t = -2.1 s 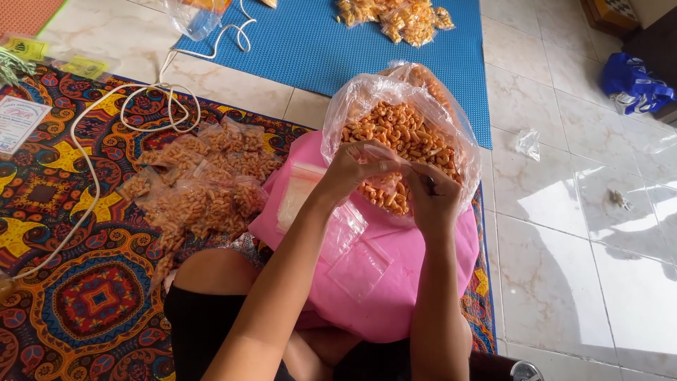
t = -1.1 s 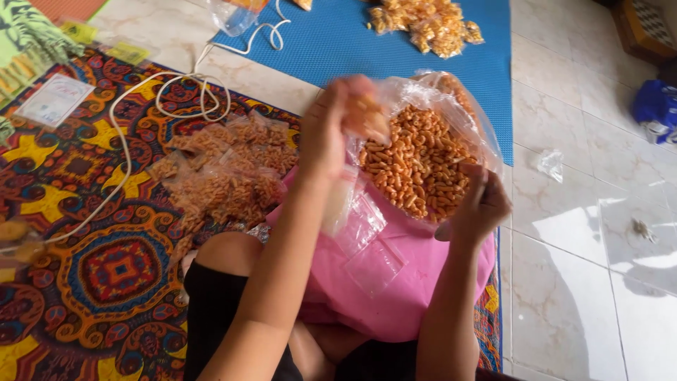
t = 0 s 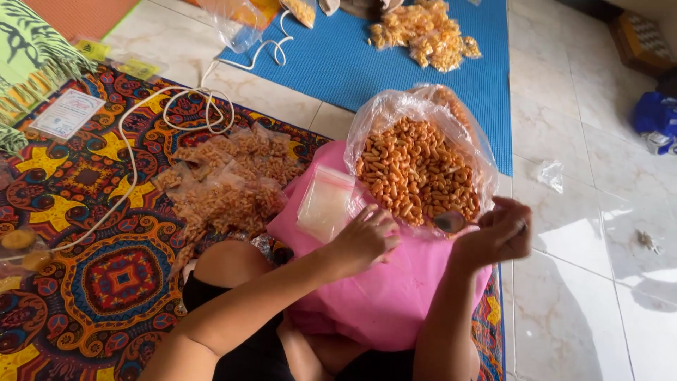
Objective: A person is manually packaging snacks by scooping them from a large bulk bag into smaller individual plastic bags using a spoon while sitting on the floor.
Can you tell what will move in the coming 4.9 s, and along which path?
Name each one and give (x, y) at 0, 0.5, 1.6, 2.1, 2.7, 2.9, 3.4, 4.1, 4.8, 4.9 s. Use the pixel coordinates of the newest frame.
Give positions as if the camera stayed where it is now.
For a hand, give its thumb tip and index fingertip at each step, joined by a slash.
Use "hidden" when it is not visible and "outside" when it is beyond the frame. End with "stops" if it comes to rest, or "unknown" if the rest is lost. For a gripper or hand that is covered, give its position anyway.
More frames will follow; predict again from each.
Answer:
small clear zip bag: (399, 227) (430, 171) (421, 158) (415, 152) (422, 170) (422, 169) (421, 182) (406, 151) (400, 147) (400, 147)
metal spoon: (473, 222) hidden hidden hidden hidden (477, 243) (474, 224) (468, 191) (459, 177) (461, 177)
left hand: (382, 259)/(387, 245) (442, 165)/(439, 170) (433, 164)/(431, 171) (431, 166)/(426, 166) (425, 172)/(416, 184) (429, 172)/(418, 184) (428, 170)/(432, 159) (400, 145)/(409, 136) (395, 138)/(401, 127) (396, 138)/(401, 129)
right hand: (531, 211)/(496, 203) (459, 157)/(457, 161) (440, 171)/(436, 166) (435, 177)/(437, 166) (446, 178)/(434, 177) (442, 186)/(434, 172) (429, 192)/(429, 187) (509, 173)/(486, 173) (507, 176)/(486, 170) (511, 178)/(493, 172)

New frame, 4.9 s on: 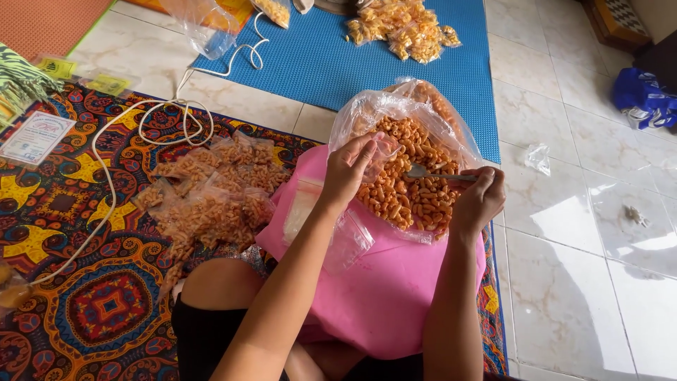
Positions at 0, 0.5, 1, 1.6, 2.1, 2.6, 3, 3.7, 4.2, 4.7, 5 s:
small clear zip bag: (380, 151) (382, 154) (390, 171) (389, 182) (396, 183) (399, 186) (388, 163) (381, 157) (394, 181) (392, 181) (390, 172)
metal spoon: (444, 176) (455, 175) (470, 168) (442, 153) (437, 158) (438, 158) (475, 155) (436, 176) (475, 167) (446, 152) (473, 157)
left hand: (375, 142)/(380, 132) (383, 143)/(381, 137) (393, 157)/(397, 154) (391, 158)/(399, 160) (396, 165)/(406, 166) (396, 168)/(407, 169) (380, 148)/(394, 142) (375, 136)/(383, 134) (393, 163)/(408, 161) (390, 157)/(401, 155) (381, 147)/(399, 149)
right hand: (494, 173)/(476, 168) (503, 176)/(486, 172) (535, 176)/(518, 175) (487, 143)/(472, 146) (473, 136)/(461, 145) (476, 130)/(463, 141) (558, 141)/(535, 138) (482, 176)/(464, 175) (549, 173)/(535, 171) (499, 143)/(484, 136) (563, 165)/(535, 153)

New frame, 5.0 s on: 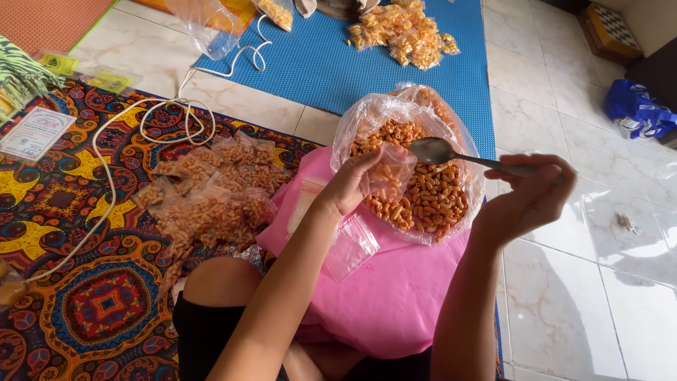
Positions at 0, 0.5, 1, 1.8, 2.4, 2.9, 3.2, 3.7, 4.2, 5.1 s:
small clear zip bag: (390, 173) (400, 184) (385, 160) (390, 175) (394, 181) (394, 186) (388, 165) (383, 157) (385, 161) (395, 180)
metal spoon: (474, 160) (431, 166) (449, 183) (468, 170) (452, 155) (441, 162) (463, 184) (435, 185) (451, 188) (476, 168)
left hand: (383, 148)/(400, 150) (400, 163)/(411, 163) (377, 140)/(387, 138) (392, 150)/(394, 158) (392, 154)/(401, 156) (405, 159)/(412, 161) (381, 145)/(388, 140) (375, 141)/(383, 131) (377, 143)/(384, 135) (392, 164)/(402, 159)
right hand: (562, 170)/(535, 158) (467, 143)/(451, 146) (504, 173)/(483, 173) (534, 181)/(516, 178) (512, 154)/(492, 149) (495, 152)/(478, 150) (535, 166)/(515, 167) (489, 172)/(466, 174) (510, 179)/(488, 180) (552, 168)/(534, 167)

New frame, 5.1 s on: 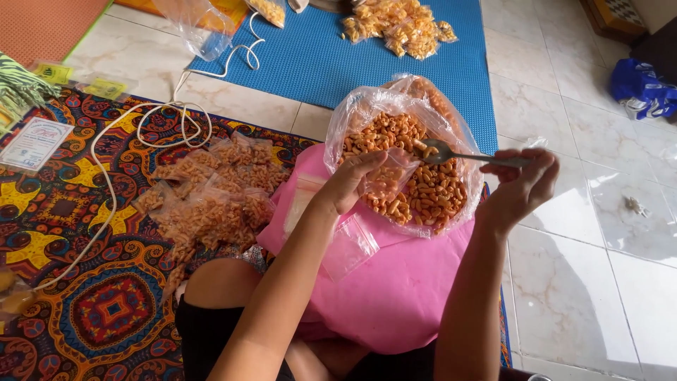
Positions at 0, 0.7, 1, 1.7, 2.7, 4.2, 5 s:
small clear zip bag: (389, 175) (388, 179) (388, 175) (387, 160) (392, 175) (390, 181) (378, 164)
metal spoon: (471, 158) (436, 150) (443, 148) (437, 175) (442, 144) (436, 156) (430, 174)
left hand: (385, 158)/(396, 153) (386, 157)/(397, 156) (382, 160)/(391, 152) (382, 136)/(384, 149) (383, 157)/(398, 155) (392, 160)/(402, 159) (377, 139)/(384, 137)
right hand: (548, 154)/(530, 154) (491, 130)/(470, 127) (515, 130)/(491, 126) (487, 163)/(470, 163) (499, 129)/(485, 127) (493, 142)/(474, 139) (481, 168)/(461, 169)

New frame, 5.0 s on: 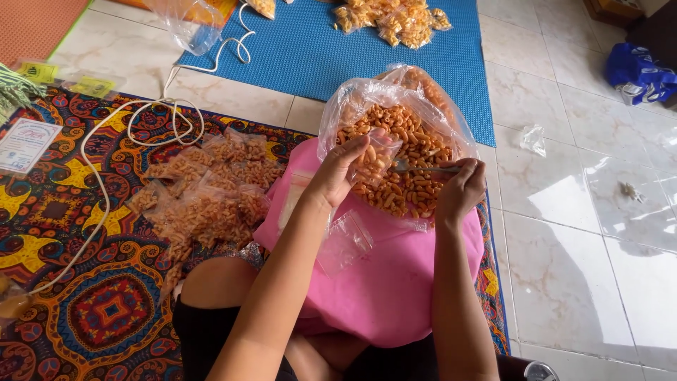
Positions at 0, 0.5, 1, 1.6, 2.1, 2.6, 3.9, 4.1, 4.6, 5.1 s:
small clear zip bag: (374, 159) (375, 157) (383, 170) stops
metal spoon: (426, 168) (427, 167) (456, 140) (441, 143) (472, 150) (426, 181) (436, 142) (435, 148) (447, 151) (431, 173)
left hand: (372, 134)/(380, 131) (368, 136)/(379, 129) (384, 148)/(394, 147) (381, 155)/(394, 164) (380, 153)/(399, 144) (379, 151)/(393, 142) (381, 154)/(398, 155) (381, 155)/(396, 153) (381, 151)/(392, 148) (385, 148)/(395, 152)
right hand: (477, 161)/(458, 162) (481, 166)/(462, 163) (539, 126)/(512, 131) (515, 132)/(497, 126) (559, 147)/(538, 146) (471, 163)/(451, 169) (489, 134)/(474, 134) (504, 125)/(484, 124) (463, 141)/(445, 149) (404, 166)/(404, 167)

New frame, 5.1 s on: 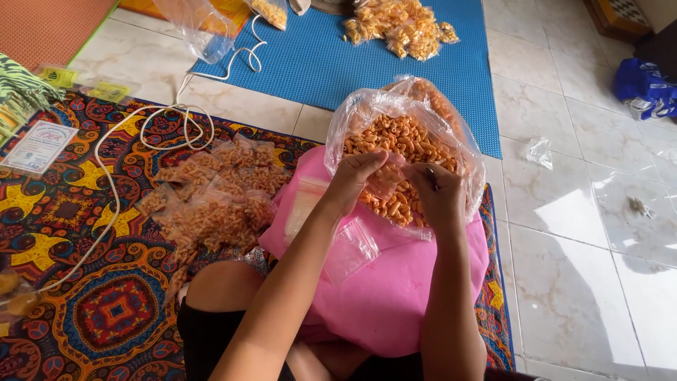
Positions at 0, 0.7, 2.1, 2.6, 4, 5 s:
metal spoon: (433, 179) (430, 184) hidden hidden (553, 172) hidden
large clear bag of orange snacks: (403, 159) (403, 159) (403, 159) (408, 151) (437, 102) (417, 178)
left hand: (387, 153)/(397, 157) (399, 178)/(399, 172) (320, 151)/(296, 126) (350, 109)/(348, 114) outside (370, 149)/(374, 136)
right hand: (406, 171)/(406, 173) (405, 175)/(405, 177) (439, 203)/(461, 200) (490, 168)/(481, 173) (574, 84)/(560, 93) (499, 131)/(526, 85)

